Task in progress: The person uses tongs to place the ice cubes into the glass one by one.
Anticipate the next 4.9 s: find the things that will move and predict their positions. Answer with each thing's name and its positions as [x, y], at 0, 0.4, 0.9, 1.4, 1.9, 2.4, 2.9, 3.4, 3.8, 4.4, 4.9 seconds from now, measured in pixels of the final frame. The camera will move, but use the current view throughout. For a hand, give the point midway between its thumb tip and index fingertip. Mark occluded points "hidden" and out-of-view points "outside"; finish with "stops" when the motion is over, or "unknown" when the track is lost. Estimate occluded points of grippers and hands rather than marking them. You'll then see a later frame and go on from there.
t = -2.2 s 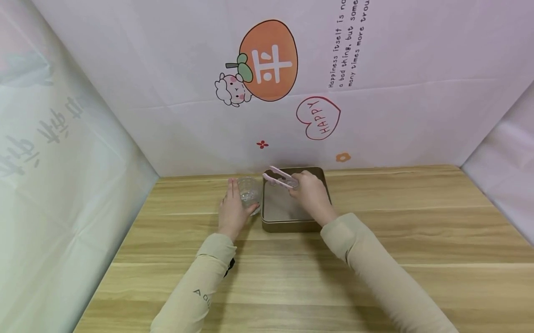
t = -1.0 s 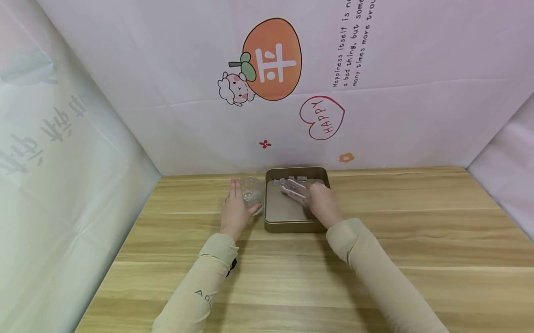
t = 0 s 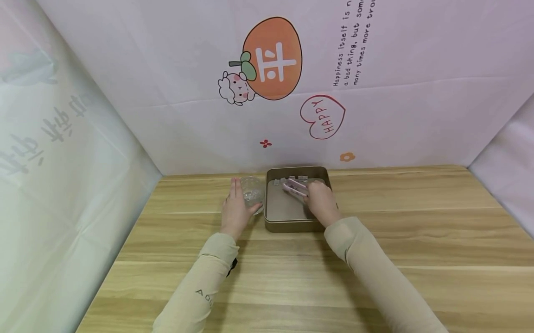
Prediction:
pink tongs: [296, 188] [296, 188] [300, 189] [302, 185] [285, 177] [268, 189] [269, 190] [268, 189] [269, 189] [269, 188] [279, 181]
clear ice cube: [286, 184] [287, 184] [290, 184] [291, 179] [272, 171] [253, 184] [254, 185] [253, 185] [254, 185] hidden hidden
right hand: [311, 197] [312, 196] [313, 197] [313, 190] [300, 184] [283, 193] [283, 195] [283, 195] [283, 194] [284, 194] [294, 186]

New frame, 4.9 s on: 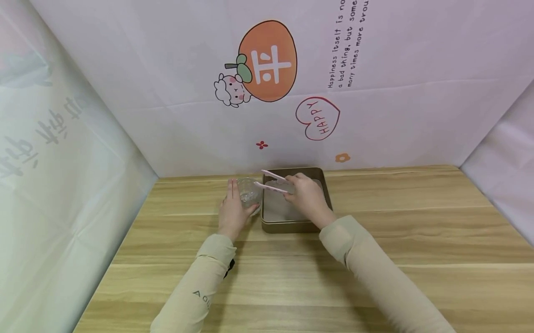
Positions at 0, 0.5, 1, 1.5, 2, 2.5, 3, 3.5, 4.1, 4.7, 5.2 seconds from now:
pink tongs: [275, 182] [298, 179] [302, 188] [303, 187] [304, 189] [304, 188] [304, 183] [283, 179] [268, 187] [266, 192] [265, 191]
clear ice cube: hidden hidden [294, 184] [295, 183] [295, 185] [295, 185] [293, 178] [270, 174] [253, 183] [251, 188] hidden
right hand: [290, 187] [312, 185] [317, 196] [319, 196] [318, 197] [319, 196] [314, 189] [298, 186] [283, 191] [280, 196] [280, 196]

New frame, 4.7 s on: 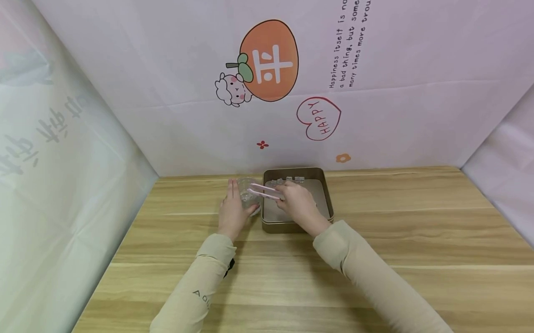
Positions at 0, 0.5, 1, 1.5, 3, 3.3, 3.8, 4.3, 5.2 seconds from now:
pink tongs: [266, 191] [266, 191] [274, 182] [296, 179] [302, 187] [299, 188] [297, 188] [298, 189] [301, 186]
clear ice cube: [300, 179] [300, 179] hidden hidden [293, 181] [289, 183] [287, 183] [286, 185] [290, 181]
right hand: [281, 196] [281, 196] [288, 188] [311, 185] [317, 196] [315, 197] [312, 193] [312, 193] [315, 190]

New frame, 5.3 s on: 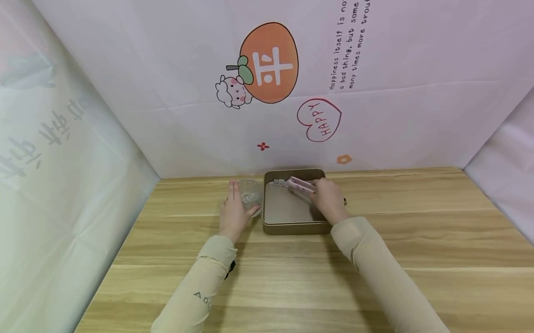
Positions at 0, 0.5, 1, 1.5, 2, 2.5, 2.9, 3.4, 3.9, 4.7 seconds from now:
pink tongs: [302, 185] [297, 177] [279, 180] [270, 190] [269, 190] [269, 189] [272, 183] [288, 179] [294, 185] [293, 189]
clear ice cube: [291, 180] [284, 173] [263, 175] [254, 186] [254, 187] hidden hidden hidden hidden hidden
right hand: [316, 189] [312, 184] [294, 185] [285, 194] [284, 194] [284, 194] [288, 187] [303, 184] [309, 190] [308, 194]

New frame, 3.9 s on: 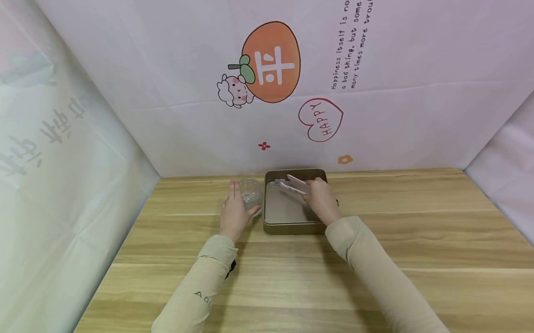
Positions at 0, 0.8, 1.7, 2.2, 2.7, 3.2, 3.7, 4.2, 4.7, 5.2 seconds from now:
pink tongs: [295, 185] [294, 189] [295, 189] [299, 185] [288, 176] [273, 186] [269, 191] stops
clear ice cube: [283, 181] [283, 181] [283, 185] [287, 181] [274, 172] [257, 182] [253, 188] [254, 188] [253, 188] hidden
right hand: [310, 190] [309, 194] [309, 194] [312, 190] [302, 183] [287, 190] [284, 196] stops

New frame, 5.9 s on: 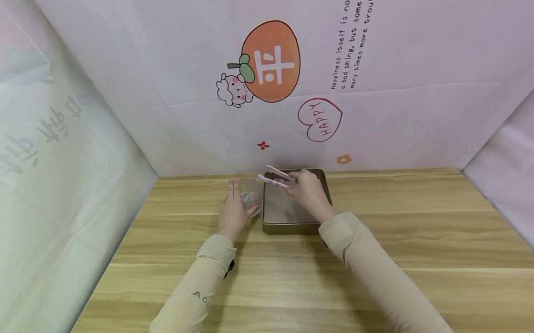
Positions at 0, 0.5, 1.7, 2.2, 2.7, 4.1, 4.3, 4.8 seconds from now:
pink tongs: [278, 178] [287, 180] [288, 188] [287, 189] [286, 190] [284, 177] [277, 177] [268, 185]
clear ice cube: [277, 182] [277, 182] [277, 182] [275, 184] [274, 185] [270, 173] [262, 173] [251, 181]
right hand: [293, 183] [303, 184] [302, 191] [301, 193] [300, 194] [299, 184] [293, 184] [284, 189]

